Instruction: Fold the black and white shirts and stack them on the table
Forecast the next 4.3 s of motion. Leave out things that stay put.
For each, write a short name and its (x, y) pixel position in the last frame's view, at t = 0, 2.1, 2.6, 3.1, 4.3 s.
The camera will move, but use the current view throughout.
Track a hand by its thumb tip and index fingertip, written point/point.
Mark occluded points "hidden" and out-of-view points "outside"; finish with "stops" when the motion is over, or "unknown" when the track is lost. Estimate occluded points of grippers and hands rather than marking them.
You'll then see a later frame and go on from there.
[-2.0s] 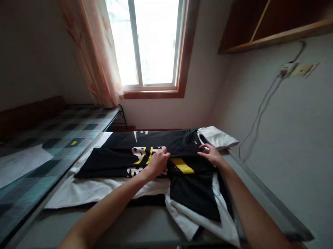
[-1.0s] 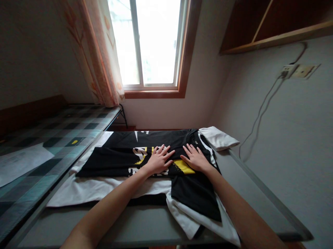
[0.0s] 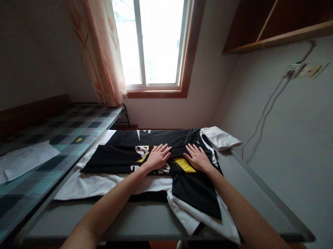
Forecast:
black shirt with yellow and white print: (153, 160) hidden (159, 160) (161, 160) (162, 159)
right hand: (184, 154)/(185, 146) (186, 154)/(188, 147) (187, 154)/(188, 147) (187, 154)/(188, 147) (199, 148)/(204, 150)

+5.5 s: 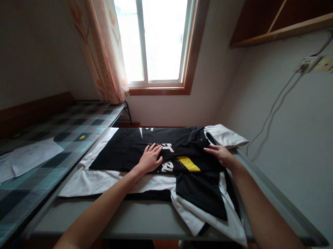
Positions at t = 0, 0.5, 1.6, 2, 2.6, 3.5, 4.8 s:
black shirt with yellow and white print: (165, 157) (166, 157) (165, 158) (165, 159) (163, 157) (157, 159) (162, 151)
left hand: (162, 157)/(163, 147) (162, 157)/(165, 147) (167, 154)/(168, 151) (168, 157)/(167, 147) (170, 170)/(173, 165) (137, 145)/(130, 149) (167, 162)/(169, 152)
right hand: (203, 149)/(204, 147) (202, 146)/(204, 143) (172, 145)/(172, 142) (168, 152)/(168, 143) (170, 151)/(169, 143) (176, 144)/(181, 148) (176, 145)/(176, 142)

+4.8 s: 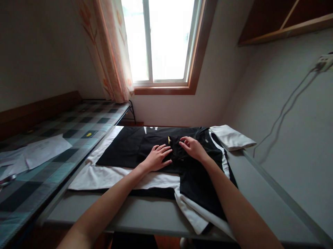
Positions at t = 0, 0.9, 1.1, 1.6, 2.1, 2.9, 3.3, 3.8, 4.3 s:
left hand: (171, 161)/(173, 151) (176, 157)/(183, 152) (176, 155)/(181, 153) (178, 156)/(180, 155) (178, 155)/(177, 156) (181, 157)/(180, 147) (175, 149)/(175, 146) (170, 150)/(172, 146) (169, 151)/(170, 144)
right hand: (180, 144)/(180, 142) (191, 142)/(190, 143) (188, 142)/(187, 141) (180, 139)/(177, 135) (177, 135)/(176, 135) (181, 139)/(178, 136) (189, 141)/(191, 145) (188, 142)/(192, 142) (189, 141)/(193, 142)

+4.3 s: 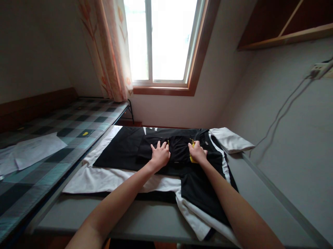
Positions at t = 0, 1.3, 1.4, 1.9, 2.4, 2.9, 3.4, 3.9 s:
black shirt with yellow and white print: (172, 149) (187, 148) (181, 145) (170, 146) stops
left hand: (169, 152)/(171, 145) (172, 136)/(176, 140) (170, 134)/(177, 139) (165, 145)/(161, 134) (162, 148)/(161, 140) (171, 150)/(170, 140) (167, 145)/(166, 139) (164, 145)/(163, 138)
right hand: (190, 143)/(193, 144) (202, 134)/(196, 134) (194, 134)/(186, 133) (174, 152)/(173, 140) (171, 158)/(169, 145) (173, 150)/(171, 143) (174, 142)/(174, 139) (168, 147)/(171, 138)

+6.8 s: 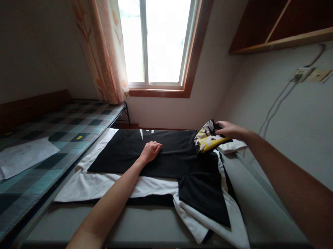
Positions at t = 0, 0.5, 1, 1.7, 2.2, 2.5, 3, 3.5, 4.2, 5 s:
black shirt with yellow and white print: (211, 138) (219, 137) (226, 137) stops
left hand: (161, 145)/(162, 148) (162, 146)/(161, 149) (162, 146)/(161, 150) (161, 148)/(162, 149) (161, 149)/(162, 148) (160, 149)/(162, 148) (161, 148)/(162, 148) (134, 143)/(130, 138) (109, 147)/(105, 147) (105, 146)/(102, 150)

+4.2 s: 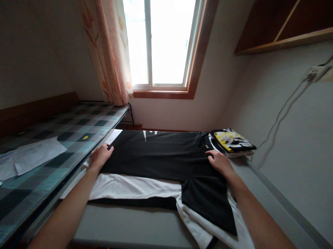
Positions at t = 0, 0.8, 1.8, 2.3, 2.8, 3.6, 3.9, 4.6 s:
left hand: (113, 147)/(109, 147) (110, 147)/(107, 150) (110, 147)/(104, 152) (108, 149)/(108, 151) (109, 150)/(106, 151) (112, 149)/(109, 147) (117, 151)/(115, 148) (128, 163)/(129, 153)
right hand: (210, 155)/(205, 153) (211, 155)/(213, 156) (215, 154)/(218, 157) (217, 155)/(219, 158) (219, 151)/(220, 154) (214, 155)/(214, 153) (213, 155)/(214, 153) (217, 159)/(214, 155)

